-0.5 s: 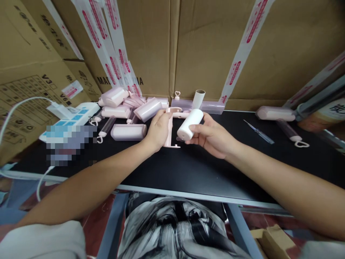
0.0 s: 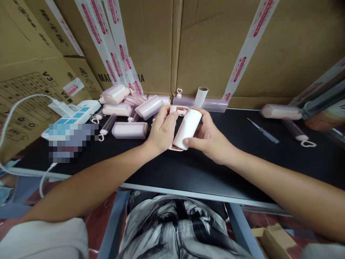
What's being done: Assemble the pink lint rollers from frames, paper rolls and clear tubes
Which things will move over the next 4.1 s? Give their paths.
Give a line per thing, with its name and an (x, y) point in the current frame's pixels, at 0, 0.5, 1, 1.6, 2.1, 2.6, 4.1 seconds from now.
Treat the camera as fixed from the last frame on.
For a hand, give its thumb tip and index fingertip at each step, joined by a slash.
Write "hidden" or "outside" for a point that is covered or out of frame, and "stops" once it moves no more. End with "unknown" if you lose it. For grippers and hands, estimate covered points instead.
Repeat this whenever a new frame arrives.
white paper roll: (188, 129) (188, 133) (188, 137) (188, 139) (189, 143) (193, 133) (160, 123)
pink roller frame: (174, 128) (177, 136) (177, 139) (178, 147) (181, 147) (181, 135) (170, 124)
clear tube handle with heart loop: (197, 137) (197, 137) (197, 137) (197, 137) (197, 137) hidden (188, 130)
left hand: (174, 112)/(178, 112) (187, 126)/(184, 117) (187, 133)/(188, 121) (191, 131)/(182, 129) (197, 139)/(181, 129) (185, 123)/(189, 112) (173, 110)/(167, 107)
right hand: (183, 144)/(191, 112) (187, 147)/(186, 116) (187, 150)/(183, 121) (183, 154)/(182, 124) (185, 156)/(178, 121) (189, 145)/(185, 113) (196, 136)/(188, 130)

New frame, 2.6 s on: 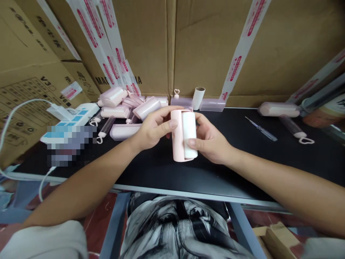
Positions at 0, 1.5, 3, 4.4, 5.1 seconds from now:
white paper roll: (189, 134) (156, 124) (162, 129) (185, 141) (180, 143)
pink roller frame: (177, 136) (166, 125) (171, 131) (184, 149) (183, 151)
clear tube handle with heart loop: hidden (184, 131) (184, 135) (191, 176) (192, 178)
translucent purple roller cover: (213, 105) (213, 105) (213, 105) (216, 111) (177, 115)
left hand: (181, 124)/(185, 113) (169, 111)/(164, 108) (179, 118)/(170, 116) (188, 143)/(189, 136) (180, 122)/(175, 110)
right hand: (185, 145)/(181, 114) (193, 136)/(185, 130) (187, 139)/(185, 140) (223, 119)/(221, 108) (192, 141)/(200, 136)

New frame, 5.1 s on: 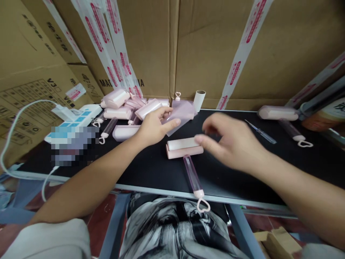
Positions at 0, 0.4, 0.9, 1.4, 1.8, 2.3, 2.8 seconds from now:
white paper roll: (182, 144) (180, 139) (191, 128) (189, 130) (189, 131) (250, 89) (294, 94)
pink roller frame: (185, 152) (188, 142) (201, 131) (198, 132) (197, 133) (254, 97) (295, 101)
clear tube handle with heart loop: (193, 178) (199, 143) (211, 136) (209, 138) (208, 140) (266, 103) (302, 107)
translucent purple roller cover: (180, 117) (175, 119) (181, 123) (185, 128) (188, 130) (250, 88) (293, 93)
left hand: (182, 124)/(177, 112) (178, 120)/(173, 115) (185, 126)/(181, 117) (187, 135)/(184, 121) (193, 140)/(187, 124) (187, 127)/(182, 122) (189, 137)/(186, 132)
right hand: (193, 142)/(201, 137) (202, 148)/(204, 147) (211, 141)/(212, 137) (207, 142)/(207, 139) (204, 143)/(204, 142) (257, 105)/(263, 106) (294, 108)/(303, 113)

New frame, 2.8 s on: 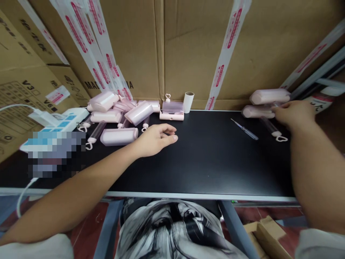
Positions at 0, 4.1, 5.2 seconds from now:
white paper roll: (270, 95) hidden (280, 102)
pink roller frame: (271, 101) hidden (280, 104)
translucent purple roller cover: (269, 94) hidden (278, 101)

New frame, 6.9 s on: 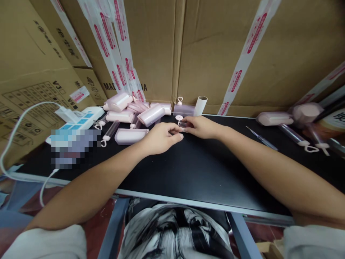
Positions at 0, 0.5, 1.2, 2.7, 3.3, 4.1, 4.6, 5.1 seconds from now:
pink roller frame: (185, 127) (191, 135) (190, 133) (202, 136) stops
pink heart loop cap: (180, 101) (180, 101) (181, 102) (184, 122) (187, 123) (191, 135) (191, 139) (189, 147)
clear handle tube: hidden (189, 131) hidden (204, 128) (218, 122) (205, 139) (202, 142) (200, 149)
left hand: (184, 137)/(183, 135) (174, 117)/(176, 115) (181, 100)/(183, 99) (183, 123)/(182, 126) (187, 124)/(182, 127) (201, 137)/(189, 138) (201, 142)/(184, 147) (196, 153)/(180, 154)
right hand: (184, 130)/(182, 125) (185, 136)/(189, 132) (192, 135)/(187, 134) (197, 114)/(204, 119) (238, 107)/(228, 114) (197, 144)/(195, 139) (197, 146)/(197, 143) (196, 153)/(194, 148)

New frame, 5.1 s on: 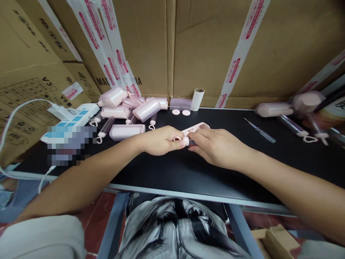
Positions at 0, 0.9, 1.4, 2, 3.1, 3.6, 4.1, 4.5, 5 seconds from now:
pink heart loop cap: (183, 140) (215, 112) (213, 116) (213, 116) hidden hidden hidden hidden hidden
clear handle tube: (194, 142) (228, 121) (226, 124) (226, 124) hidden hidden hidden hidden hidden
white paper roll: (197, 99) (197, 99) (196, 99) hidden (198, 116) (198, 117) (183, 114) (162, 99) (157, 98)
pink round end cap: (176, 112) (176, 112) hidden hidden (184, 111) (185, 112) (177, 99) hidden hidden
pink round end cap: (186, 112) (186, 112) (186, 112) (186, 112) hidden hidden hidden (186, 114) (185, 105)
left hand: (190, 146)/(175, 148) (183, 132)/(179, 135) (176, 122)/(178, 119) (173, 126)/(175, 125) (185, 120)/(183, 106) (187, 121)/(184, 106) (185, 112)/(180, 93) (160, 89)/(156, 82) (154, 84)/(155, 89)
right hand: (191, 147)/(190, 142) (216, 119)/(219, 120) (199, 98)/(199, 91) unknown

